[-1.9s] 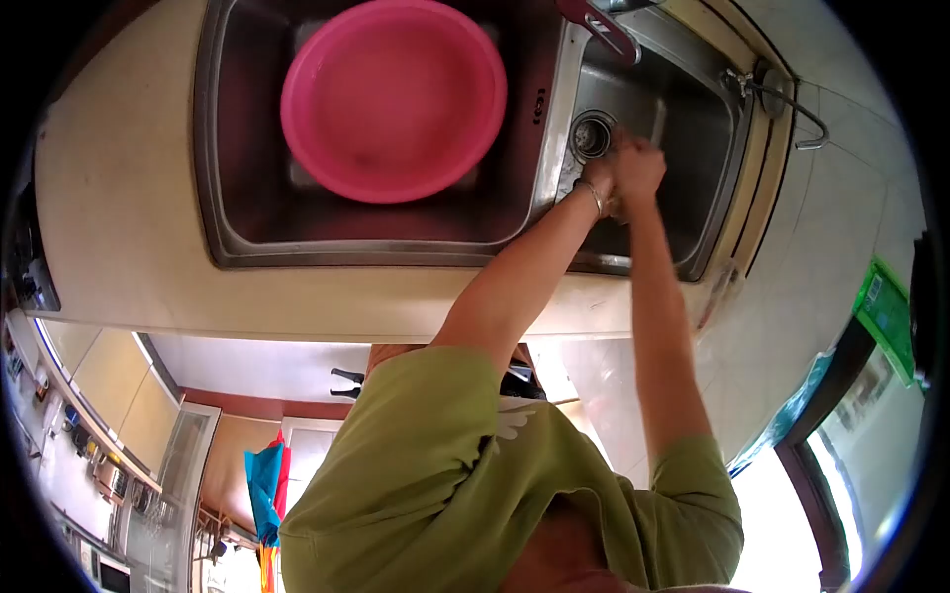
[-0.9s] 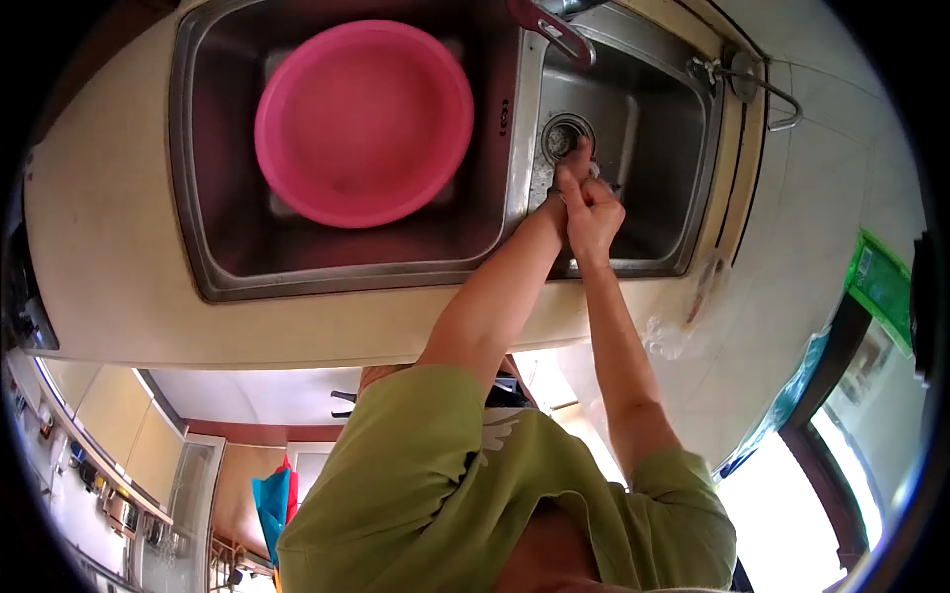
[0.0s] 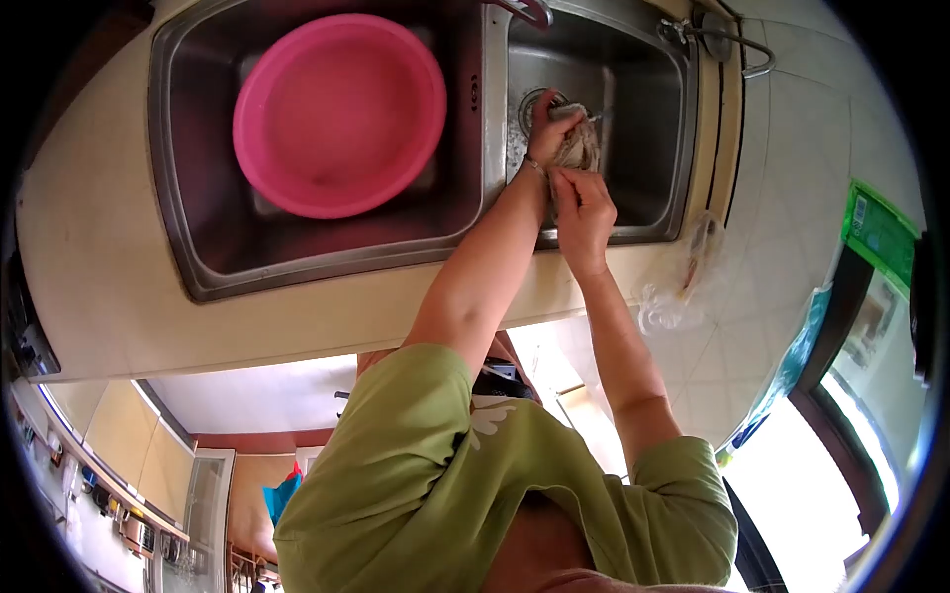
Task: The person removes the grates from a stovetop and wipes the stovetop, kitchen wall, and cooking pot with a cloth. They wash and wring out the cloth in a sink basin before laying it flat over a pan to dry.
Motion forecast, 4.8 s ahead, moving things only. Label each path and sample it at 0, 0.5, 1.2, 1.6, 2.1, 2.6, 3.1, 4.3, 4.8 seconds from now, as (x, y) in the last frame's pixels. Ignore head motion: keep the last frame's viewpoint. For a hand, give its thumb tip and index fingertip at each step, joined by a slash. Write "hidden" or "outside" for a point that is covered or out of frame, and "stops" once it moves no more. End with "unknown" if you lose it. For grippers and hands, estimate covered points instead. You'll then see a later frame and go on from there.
white cloth with dark trim: (576, 136) (574, 137) (572, 139) (575, 158) (579, 149) (583, 138) hidden (692, 198) (690, 209)
thin beige cloth: (582, 151) (578, 150) (572, 148) hidden hidden hidden hidden (698, 217) hidden
left hand: (569, 105)/(569, 101) (558, 106)/(571, 116) (564, 104)/(554, 99) (558, 97)/(572, 116) (560, 106)/(574, 123) (580, 103)/(589, 107) (561, 91)/(583, 115) (718, 215)/(722, 223) (727, 189)/(722, 179)
right hand: (558, 174)/(560, 173) (548, 111)/(555, 125) (580, 136)/(579, 122) (554, 98)/(574, 127) (570, 125)/(572, 136) (575, 150)/(572, 137) (559, 119)/(569, 132) (718, 172)/(676, 115) (743, 176)/(716, 163)

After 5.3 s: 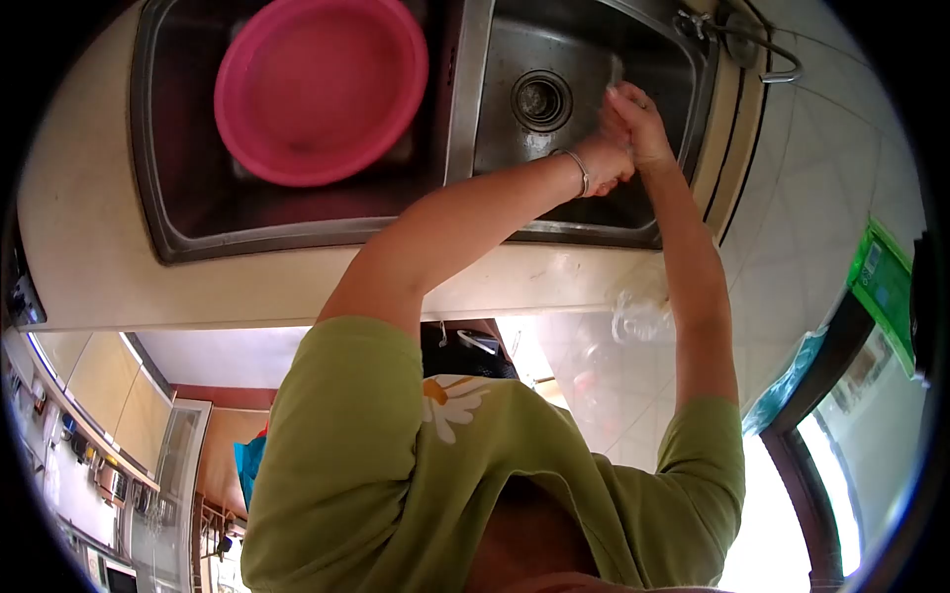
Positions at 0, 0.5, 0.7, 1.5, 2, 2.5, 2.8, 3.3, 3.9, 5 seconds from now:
white cloth with dark trim: (656, 175) (645, 143) (641, 133) hidden hidden (589, 160) (286, 176) (264, 84) (246, 64) (200, 78)
left hand: (637, 176)/(629, 166) (604, 148)/(589, 125) (643, 153)/(629, 122) (669, 192)/(655, 182) (600, 159)/(596, 140) (566, 142)/(570, 115) (293, 81)/(298, 73) (292, 85)/(294, 58) (264, 88)/(274, 63) (231, 54)/(278, 40)
right hand: (611, 90)/(623, 110) (636, 92)/(617, 102) (662, 91)/(622, 97) (660, 101)/(672, 127) (604, 84)/(614, 108) (612, 124)/(591, 131) (407, 109)/(410, 77) (321, 84)/(332, 62) (238, 88)/(259, 100) (212, 131)/(216, 105)

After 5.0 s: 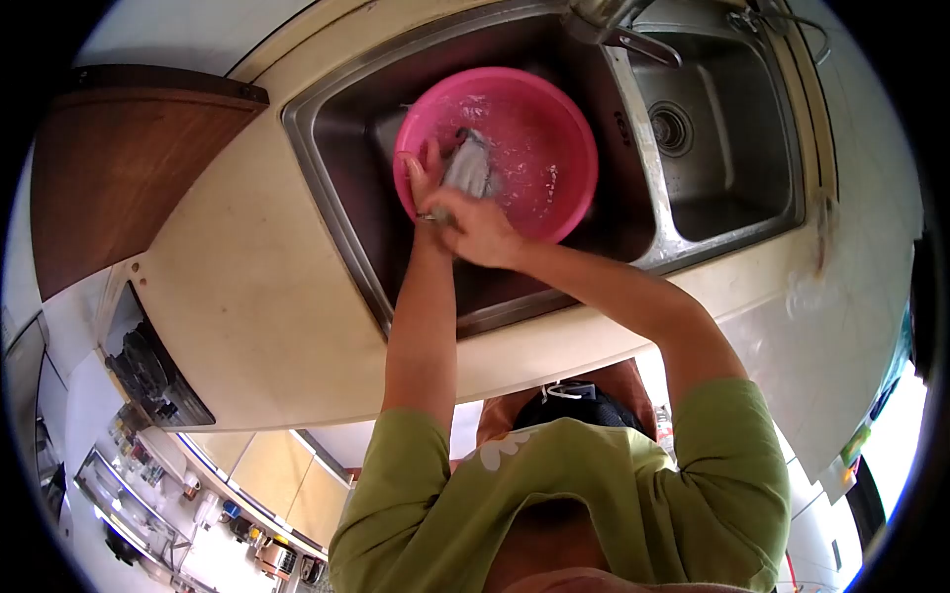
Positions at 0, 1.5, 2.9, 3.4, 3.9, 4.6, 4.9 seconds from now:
white cloth with dark trim: (466, 170) (486, 145) (526, 199) stops
thin beige cloth: hidden (471, 186) (468, 165) (456, 158) (482, 163) (474, 186) (463, 174)
left hand: (413, 151)/(448, 133) (466, 193)/(449, 184) (446, 166)/(442, 158) (427, 173)/(428, 152) (470, 203)/(463, 192) (443, 176)/(439, 169) (412, 156)/(407, 156)
right hand: (440, 222)/(434, 199) (515, 144)/(508, 137) (497, 136)/(477, 122) (481, 137)/(471, 128) (517, 165)/(510, 160) (485, 128)/(489, 116) (503, 145)/(500, 138)

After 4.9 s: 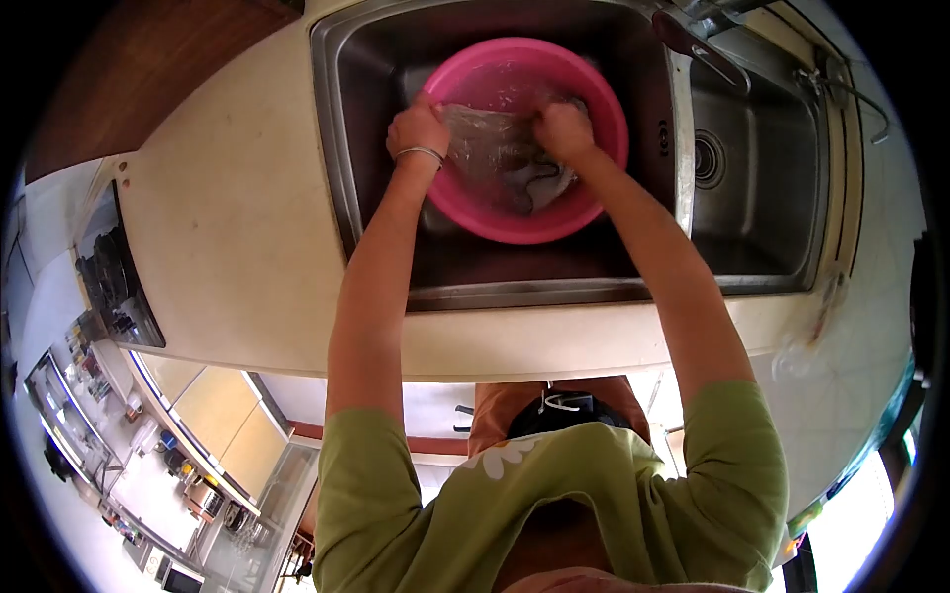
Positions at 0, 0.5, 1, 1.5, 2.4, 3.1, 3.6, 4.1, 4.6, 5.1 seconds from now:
white cloth with dark trim: (543, 178) (543, 178) (543, 178) (543, 178) (543, 178) (543, 178) (550, 160) (544, 160) (539, 110) (494, 128)
thin beige cloth: (484, 141) (483, 81) (525, 119) (496, 114) (504, 109) (483, 122) (466, 119) (528, 168) (486, 157) (501, 154)
left hand: (436, 107)/(431, 106) (369, 83)/(371, 83) (491, 144)/(494, 140) (498, 67)/(497, 64) (461, 120)/(462, 116) (462, 92)/(464, 77) (458, 87)/(463, 83) (537, 166)/(518, 141) (453, 54)/(430, 49) (461, 144)/(442, 127)
right hand: (534, 124)/(532, 116) (595, 78)/(594, 74) (544, 142)/(531, 128) (511, 105)/(496, 103) (535, 109)/(528, 99) (529, 96)/(519, 67) (563, 145)/(562, 141) (570, 164)/(563, 150) (579, 193)/(552, 145) (535, 157)/(527, 129)

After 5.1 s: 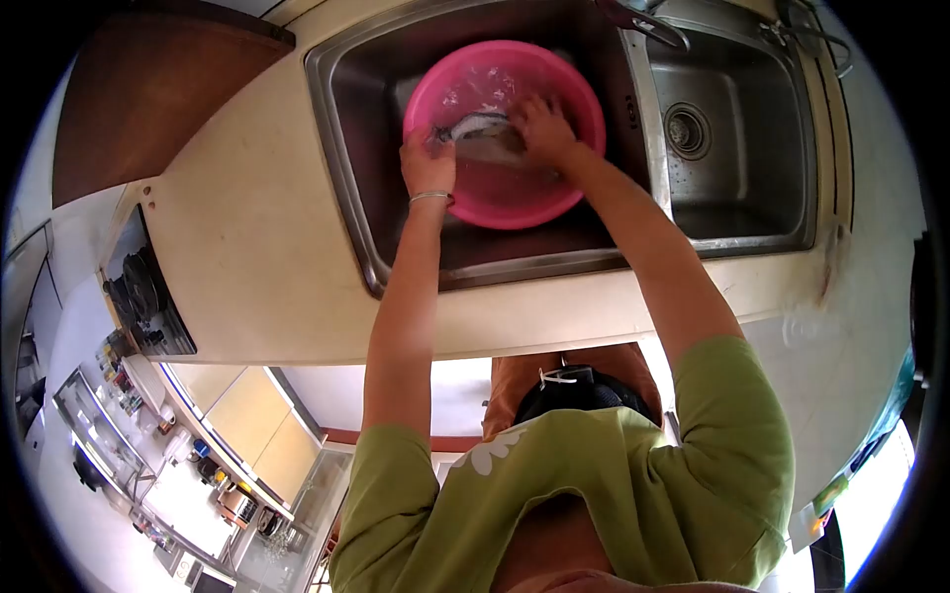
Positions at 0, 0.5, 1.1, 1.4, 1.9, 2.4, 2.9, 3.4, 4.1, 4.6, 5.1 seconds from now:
white cloth with dark trim: (478, 126) (515, 177) hidden hidden hidden hidden (833, 204) hidden hidden (497, 169) (381, 229)
thin beige cloth: (487, 148) (513, 186) (700, 169) (787, 137) (802, 171) (813, 204) (822, 235) hidden hidden (491, 155) (388, 214)
left hand: (447, 143)/(429, 130) (498, 142)/(524, 152) (715, 155)/(735, 166) (786, 108)/(793, 90) (806, 154)/(801, 149) (736, 176)/(722, 169) (831, 194)/(837, 222) (811, 209)/(795, 210) (724, 173)/(719, 150) (513, 186)/(492, 164) (399, 229)/(394, 213)
right hand: (520, 148)/(510, 123) (537, 192)/(524, 183) (700, 105)/(660, 101) (822, 145)/(807, 108) (779, 106)/(784, 115) (732, 130)/(736, 139) (837, 167)/(799, 128) (809, 148)/(803, 158) (742, 118)/(730, 129) (564, 144)/(557, 134) (474, 115)/(465, 101)

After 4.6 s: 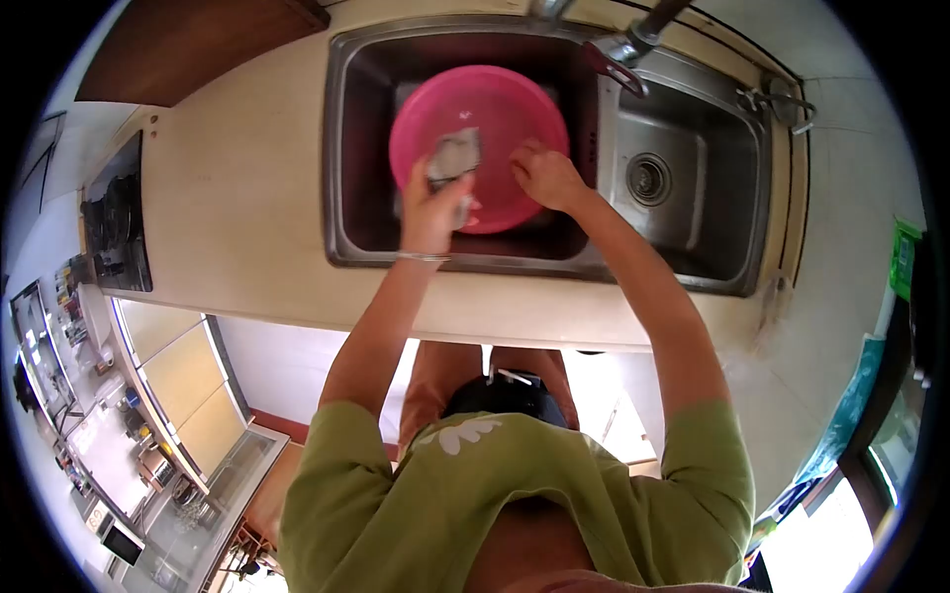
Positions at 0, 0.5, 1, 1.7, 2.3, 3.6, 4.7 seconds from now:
pink plastic basin: (479, 148) (479, 148) (470, 157) (504, 203) (644, 235) (717, 229) (420, 134)
white cloth with dark trim: (456, 156) (363, 198) (404, 191) (391, 245) (621, 304) hidden (319, 216)
thin beige cloth: (457, 151) (361, 188) (407, 183) (397, 237) (638, 298) hidden (331, 214)
left hand: (468, 179)/(457, 160) (367, 202)/(366, 189) (409, 195)/(405, 188) (401, 261)/(391, 235) (618, 318)/(597, 297) (746, 385)/(749, 373) (325, 224)/(310, 211)
right hand: (525, 162)/(522, 154) (457, 126)/(454, 113) (533, 100)/(542, 100) (615, 152)/(621, 151) (704, 195)/(693, 186) (716, 286)/(701, 275) (519, 140)/(519, 138)

